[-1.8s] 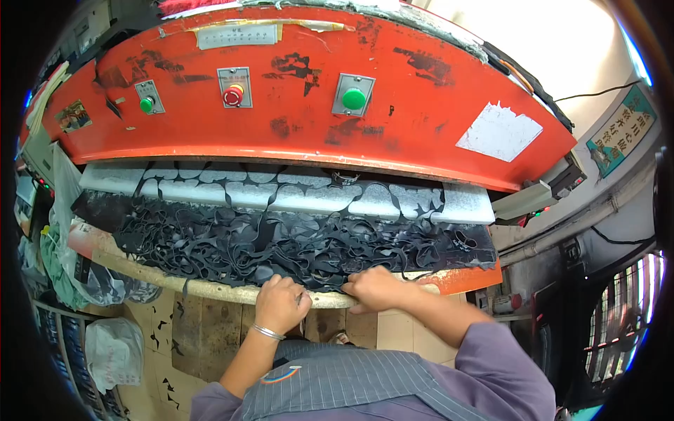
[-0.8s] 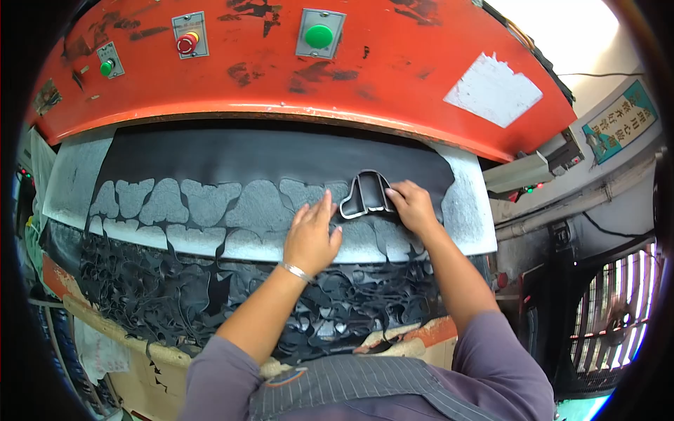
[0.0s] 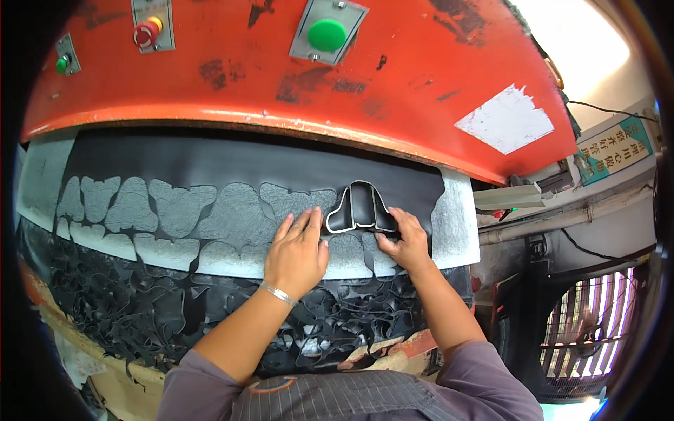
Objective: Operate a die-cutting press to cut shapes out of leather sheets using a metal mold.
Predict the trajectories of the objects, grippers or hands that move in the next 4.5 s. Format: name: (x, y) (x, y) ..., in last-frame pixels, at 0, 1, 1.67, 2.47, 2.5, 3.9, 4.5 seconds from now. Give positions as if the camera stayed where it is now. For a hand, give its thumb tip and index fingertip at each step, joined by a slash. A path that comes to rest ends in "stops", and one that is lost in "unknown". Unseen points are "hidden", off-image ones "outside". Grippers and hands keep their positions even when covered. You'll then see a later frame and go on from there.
large bell-shaped metal cutting die: (360, 209) hidden (336, 181) (292, 285) (297, 289) (373, 166) (365, 185)
stack of cut black leather pieces: hidden hidden hidden hidden hidden (244, 285) (231, 282)
white cutting board with black leather sheet: (253, 205) (242, 232) (230, 194) (298, 214) stops
left hand: (321, 243)/(313, 208) (275, 348)/(274, 338) (286, 342)/(277, 332) (304, 286)/(264, 249) (307, 293)/(264, 251) (265, 300)/(226, 278) (250, 301)/(217, 276)
right hand: (378, 235)/(390, 208) (319, 361)/(319, 333) (313, 275)/(311, 241) (309, 289)/(303, 260) (309, 296)/(299, 264) (369, 207)/(363, 197) (361, 215)/(369, 180)

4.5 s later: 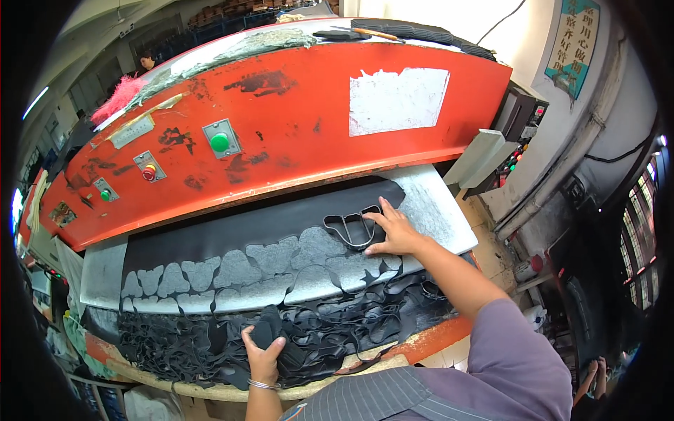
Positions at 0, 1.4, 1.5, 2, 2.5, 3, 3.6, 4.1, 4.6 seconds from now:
large bell-shaped metal cutting die: (353, 228) (353, 230) (353, 230) (353, 230) (353, 230) (335, 236) (332, 325) (335, 336) (335, 336)
small oval metal cutting die: (431, 289) (431, 289) (431, 289) (431, 289) (431, 289) (431, 289) (431, 289) (423, 233) (392, 227)
stack of cut black leather pieces: (266, 328) (110, 250) (108, 241) (272, 364) (252, 367) (294, 299) (238, 357) (245, 352) (257, 365)
left hand: (282, 341)/(257, 326) (98, 234)/(101, 241) (91, 224)/(93, 230) (284, 364)/(277, 351) (262, 371)/(268, 359) (293, 286)/(296, 275) (204, 339)/(223, 336) (216, 346)/(238, 320) (230, 358)/(252, 335)
right hand: (368, 254)/(366, 222) (238, 235)/(249, 200) (222, 208)/(238, 188) (328, 376)/(324, 355) (337, 319)/(334, 297) (325, 284)/(335, 248) (337, 351)/(338, 317) (432, 247)/(419, 234) (400, 248)/(395, 219)

